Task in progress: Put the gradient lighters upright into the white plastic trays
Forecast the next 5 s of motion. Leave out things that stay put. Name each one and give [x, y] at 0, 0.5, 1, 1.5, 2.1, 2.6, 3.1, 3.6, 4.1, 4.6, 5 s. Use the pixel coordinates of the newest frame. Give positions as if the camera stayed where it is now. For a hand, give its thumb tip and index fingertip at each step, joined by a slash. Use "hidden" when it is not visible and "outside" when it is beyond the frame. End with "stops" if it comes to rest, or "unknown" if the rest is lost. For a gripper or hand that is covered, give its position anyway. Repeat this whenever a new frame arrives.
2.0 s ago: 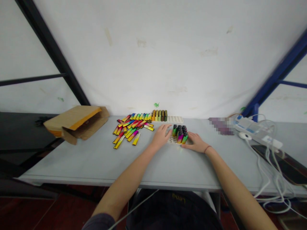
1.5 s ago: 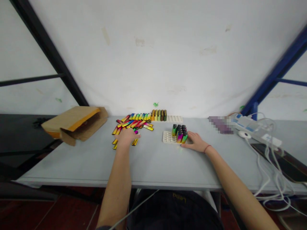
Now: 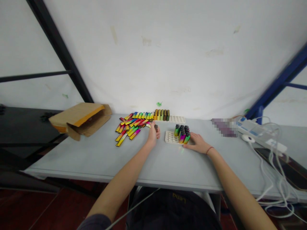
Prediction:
silver-gold gradient lighter: [156, 129] [156, 129] [157, 129] [162, 129] [176, 133] stops
magenta-yellow gradient lighter: [135, 134] [135, 134] [135, 134] [135, 134] [135, 134] [135, 134] [136, 134] [146, 132] [150, 130] [162, 126] [159, 131]
green-yellow gradient lighter: [132, 132] [132, 132] [132, 132] [132, 132] [132, 132] [132, 132] [133, 131] [136, 131] [140, 131] [143, 132] [143, 132]
left hand: [154, 120]/[156, 130] [154, 122]/[156, 129] [156, 122]/[157, 130] [163, 123]/[164, 127] [175, 133]/[178, 131] [168, 130]/[171, 123] [135, 138]/[134, 132] [145, 135]/[143, 130] [152, 131]/[150, 130] [165, 123]/[162, 126] [159, 121]/[161, 128]

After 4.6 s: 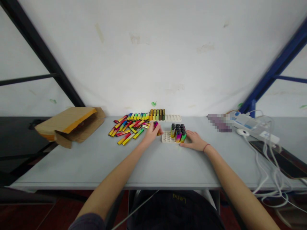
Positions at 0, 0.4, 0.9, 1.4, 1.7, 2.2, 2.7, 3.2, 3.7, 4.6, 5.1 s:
magenta-yellow gradient lighter: [156, 127] [155, 132] [154, 133] [157, 133] [157, 132] [155, 131] [155, 130] [166, 134] [172, 135] stops
green-yellow gradient lighter: [139, 134] [139, 134] [139, 134] [139, 134] [139, 134] [139, 134] [139, 134] [139, 134] [139, 134] [140, 132] [150, 128]
left hand: [161, 123]/[158, 126] [154, 122]/[157, 129] [156, 123]/[156, 131] [160, 130]/[159, 134] [160, 130]/[158, 134] [158, 129]/[156, 133] [159, 127]/[156, 128] [165, 131]/[166, 130] [171, 136]/[173, 132] [140, 131]/[139, 130] [154, 129]/[153, 129]

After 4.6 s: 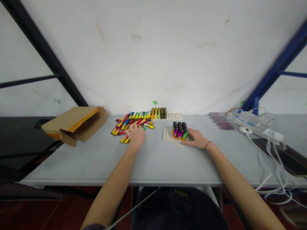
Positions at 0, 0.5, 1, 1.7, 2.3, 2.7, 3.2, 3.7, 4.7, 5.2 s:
green-yellow gradient lighter: [142, 130] [152, 126] [156, 130] [153, 128] [151, 126] [149, 126] [146, 125] [166, 130] [175, 135] [176, 134]
silver-gold gradient lighter: [128, 140] [128, 140] [128, 140] [128, 140] [128, 140] [128, 140] [128, 140] [128, 140] [128, 140] [133, 134]
red-yellow gradient lighter: [125, 138] [125, 138] [125, 138] [125, 138] [125, 138] [125, 138] [125, 138] [125, 138] [125, 138] [134, 137]
left hand: [142, 129]/[141, 128] [156, 127]/[155, 127] [156, 121]/[159, 123] unknown

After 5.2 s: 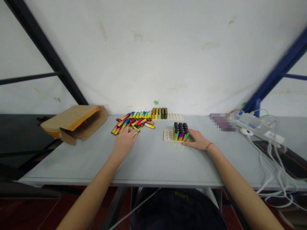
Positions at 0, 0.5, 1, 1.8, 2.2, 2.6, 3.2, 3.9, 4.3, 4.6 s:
silver-gold gradient lighter: [133, 134] [146, 138] [150, 136] [159, 132] [157, 132] [153, 132] [158, 132] [156, 130] stops
red-yellow gradient lighter: [134, 137] [142, 136] [142, 135] [143, 131] stops
left hand: [137, 134]/[137, 131] [145, 141]/[146, 138] [151, 130]/[150, 129] [162, 126]/[161, 126] [161, 125]/[161, 127] [154, 123]/[156, 127] [163, 127]/[159, 132] [158, 129]/[157, 133] [160, 130]/[158, 134] [161, 129]/[158, 132]

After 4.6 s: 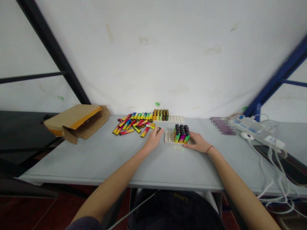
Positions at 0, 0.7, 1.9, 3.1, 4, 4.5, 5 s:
silver-gold gradient lighter: [159, 130] [172, 130] [175, 128] stops
red-yellow gradient lighter: [145, 132] [145, 132] hidden [161, 125] [159, 127] [157, 126] [161, 127]
left hand: [163, 130]/[160, 133] [171, 126]/[174, 125] [150, 131]/[148, 130] [164, 123]/[163, 125] [161, 126]/[159, 130] [159, 126]/[158, 128] [165, 128]/[164, 125]

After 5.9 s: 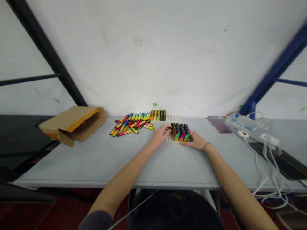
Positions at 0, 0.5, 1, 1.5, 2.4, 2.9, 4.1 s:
silver-gold gradient lighter: [149, 127] [149, 127] [149, 129] [152, 130] [155, 128] [154, 129] [159, 128]
left hand: [171, 130]/[172, 127] [163, 129]/[163, 122] [154, 130]/[152, 131] [151, 132]/[151, 130] [161, 122]/[158, 126] [152, 121]/[154, 130] [158, 120]/[158, 123]

